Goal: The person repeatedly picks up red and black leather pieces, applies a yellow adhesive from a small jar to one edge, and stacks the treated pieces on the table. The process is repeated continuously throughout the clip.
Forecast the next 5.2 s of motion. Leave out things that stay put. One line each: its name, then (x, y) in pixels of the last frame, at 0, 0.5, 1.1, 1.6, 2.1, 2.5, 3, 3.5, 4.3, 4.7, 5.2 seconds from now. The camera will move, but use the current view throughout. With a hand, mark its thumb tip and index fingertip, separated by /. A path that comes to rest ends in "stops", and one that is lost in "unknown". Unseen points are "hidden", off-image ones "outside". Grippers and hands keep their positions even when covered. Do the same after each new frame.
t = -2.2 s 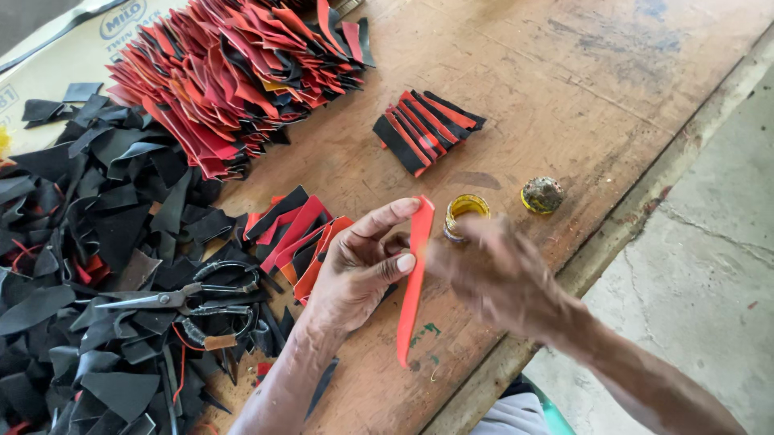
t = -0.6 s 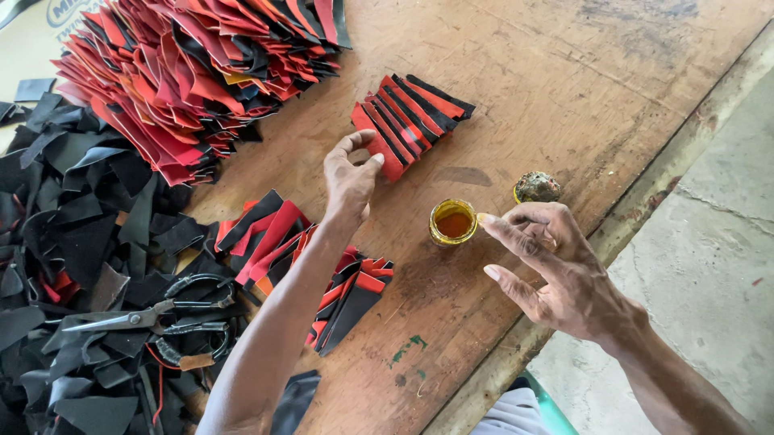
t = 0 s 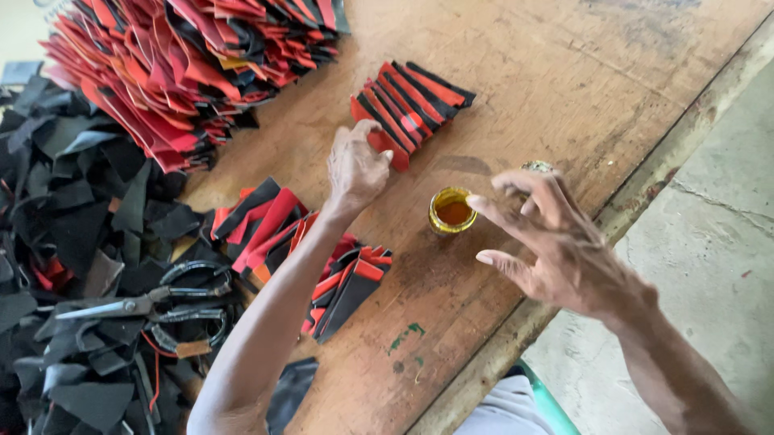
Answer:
black triangular leather piece: (346, 304) (351, 305) (358, 305) (359, 266) (394, 268) (389, 259) (368, 246) (377, 252) (337, 166) (363, 157) (380, 163)
left hand: (391, 153)/(377, 128) (348, 320)/(363, 279) (348, 314)/(351, 295) (348, 275)/(339, 235) (379, 280)/(377, 226) (377, 283)/(373, 216) (361, 270)/(351, 203) (371, 286)/(361, 216) (327, 183)/(343, 167) (360, 161)/(352, 143) (378, 161)/(363, 141)
right hand: (483, 265)/(474, 206) (472, 270)/(452, 226) (465, 260)/(443, 221) (502, 246)/(509, 197) (429, 333)/(425, 213) (421, 339)/(410, 238) (420, 334)/(402, 313) (427, 311)/(394, 311) (523, 236)/(584, 183) (626, 237)/(728, 177) (541, 246)/(586, 178)

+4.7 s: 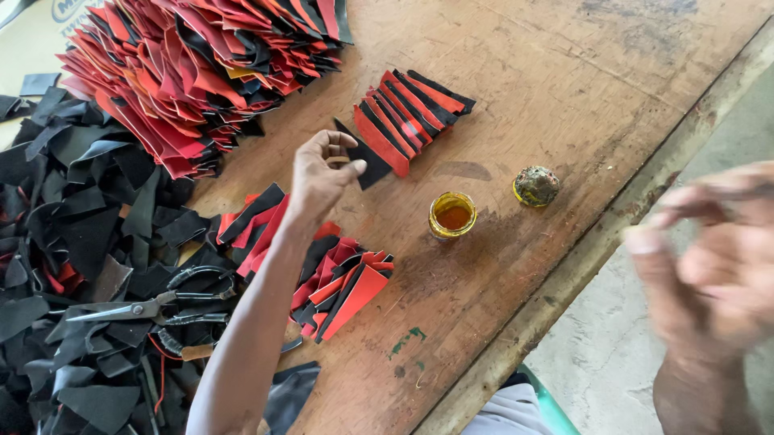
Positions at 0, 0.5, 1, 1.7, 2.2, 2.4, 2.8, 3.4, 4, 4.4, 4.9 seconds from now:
black triangular leather piece: (365, 160) (383, 166) stops
red tapered leather piece: (358, 298) (358, 298) (361, 300) (366, 301) (361, 279) (373, 288) (380, 297) (362, 264) (379, 287) (386, 302) (358, 167)
left hand: (363, 164)/(355, 146) (381, 164)/(366, 145) (367, 291)/(381, 268) (355, 312)/(364, 302) (358, 278)/(356, 235) (367, 285)/(366, 239) (373, 290)/(373, 242) (361, 264)/(356, 216) (371, 285)/(370, 232) (383, 299)/(375, 258) (355, 189)/(358, 174)
right hand: (622, 237)/(720, 177) (539, 246)/(581, 178) (478, 268)/(458, 220) (464, 259)/(443, 223) (497, 275)/(543, 205) (437, 339)/(432, 248) (421, 350)/(407, 232) (417, 344)/(390, 323) (419, 292)/(403, 273) (443, 241)/(445, 189) (534, 237)/(604, 166)

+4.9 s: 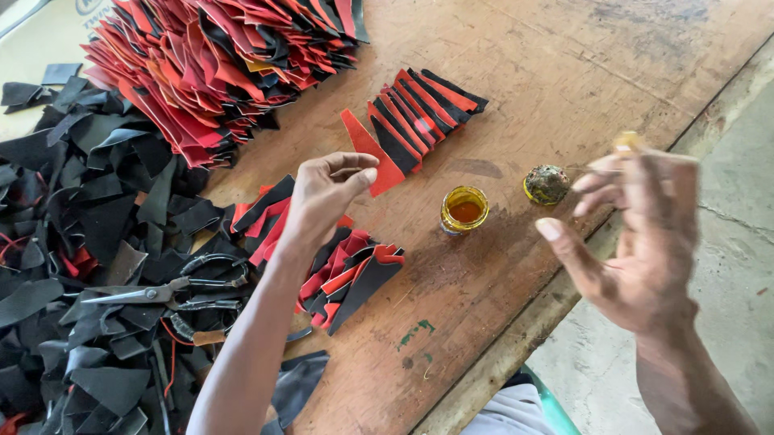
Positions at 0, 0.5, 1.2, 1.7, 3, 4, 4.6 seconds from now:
red tapered leather piece: (373, 157) (388, 155) stops
long black tapered leather piece: (364, 289) (364, 289) (364, 289) (378, 285) (378, 269) (372, 264) (354, 172)
left hand: (369, 180)/(372, 166) (386, 165)/(378, 148) (374, 280)/(375, 256) (358, 296)/(367, 287) (370, 254)/(365, 209) (368, 246)/(361, 200) (335, 212)/(349, 193)
right hand: (544, 224)/(616, 151) (550, 218)/(616, 143) (478, 255)/(462, 217) (502, 262)/(482, 219) (414, 328)/(399, 246) (419, 304)/(392, 294) (512, 222)/(569, 151)

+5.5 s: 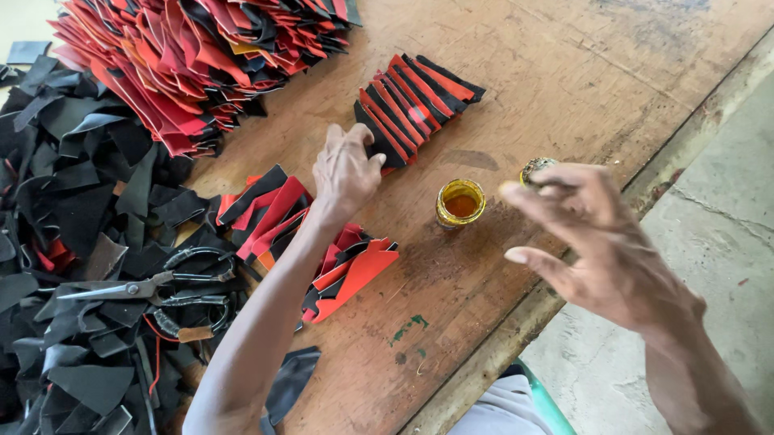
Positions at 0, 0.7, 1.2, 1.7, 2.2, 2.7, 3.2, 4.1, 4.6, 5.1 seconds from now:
notched red leather piece: (359, 278) (359, 278) (380, 279) (374, 301) (385, 313) (367, 261) (363, 245) (342, 170) (373, 150) (376, 149)
left hand: (381, 159)/(368, 142) (356, 273)/(365, 259) (371, 281)/(373, 260) (360, 284)/(358, 242) (372, 300)/(374, 240) (363, 269)/(356, 199) (362, 256)/(351, 189) (327, 216)/(340, 193) (376, 168)/(372, 156) (377, 170)/(364, 153)
right hand: (511, 264)/(507, 199) (481, 250)/(465, 205) (529, 265)/(569, 207) (423, 330)/(428, 231) (409, 325)/(405, 224) (407, 348)/(387, 307) (414, 368)/(379, 366) (495, 236)/(547, 167) (511, 236)/(565, 166) (450, 283)/(471, 206)

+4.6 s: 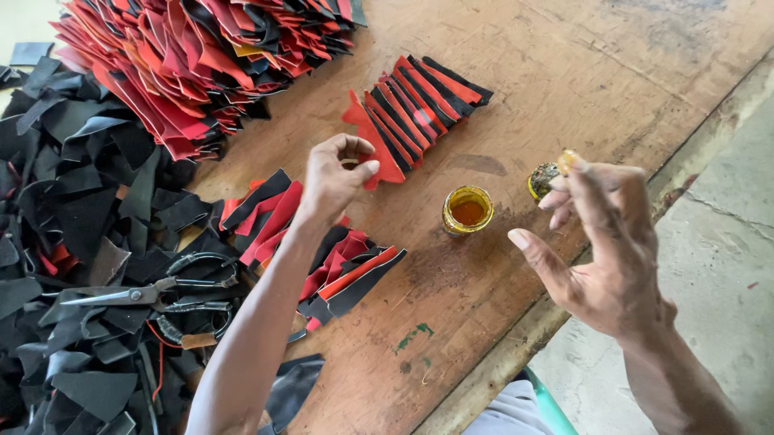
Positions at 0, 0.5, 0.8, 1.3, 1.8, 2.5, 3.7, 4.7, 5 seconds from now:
narrow black leather strip: (362, 286) (362, 286) (362, 286) (362, 286) (362, 286) hidden (379, 254) (386, 288) (376, 270)
small bunch of red and black leather pieces: (308, 248) (308, 248) (308, 248) (294, 269) (280, 305) (256, 303) stops
small yellow glue jar: (467, 211) (467, 211) (467, 211) (467, 211) (467, 211) (465, 219) (444, 241) stops
left hand: (377, 164)/(372, 151) (378, 165)/(364, 148) (295, 179)/(282, 160) (298, 200)/(286, 189) (300, 228)/(289, 216) (369, 337)/(374, 317) (371, 264)/(374, 225) (372, 300)/(378, 244) (359, 287)/(360, 231)
right hand: (515, 235)/(574, 165) (453, 282)/(476, 205) (370, 305)/(370, 217) (342, 296)/(328, 223) (347, 324)/(330, 259) (437, 250)/(488, 154) (467, 289)/(449, 243) (416, 310)/(397, 230) (419, 320)/(380, 287)

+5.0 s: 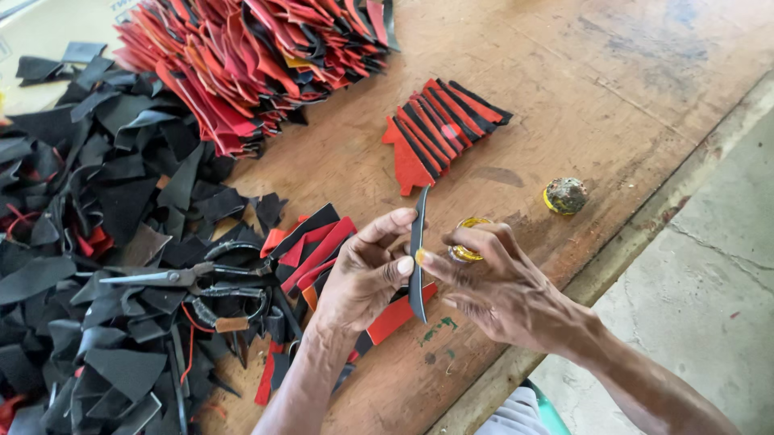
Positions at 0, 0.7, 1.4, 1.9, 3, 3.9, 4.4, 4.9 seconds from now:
narrow black leather strip: (417, 256) (416, 253) (430, 269) (428, 268) (389, 154) (403, 153) stops
red wedge leather piece: (392, 318) (392, 318) (392, 318) (392, 318) (392, 318) (392, 318) (392, 318) (406, 302)
left hand: (407, 266)/(409, 218) (409, 263)/(409, 213) (421, 281)/(425, 231) (419, 280)/(424, 228) (390, 175)/(389, 160) (419, 180)/(412, 165) (381, 343)/(402, 309) (378, 308)/(396, 297)
right hand: (452, 307)/(428, 266) (471, 259)/(416, 251) (494, 219)/(455, 194) (486, 232)/(455, 213) (523, 251)/(529, 217) (514, 272)/(505, 217) (485, 274)/(470, 244) (511, 272)/(507, 244)

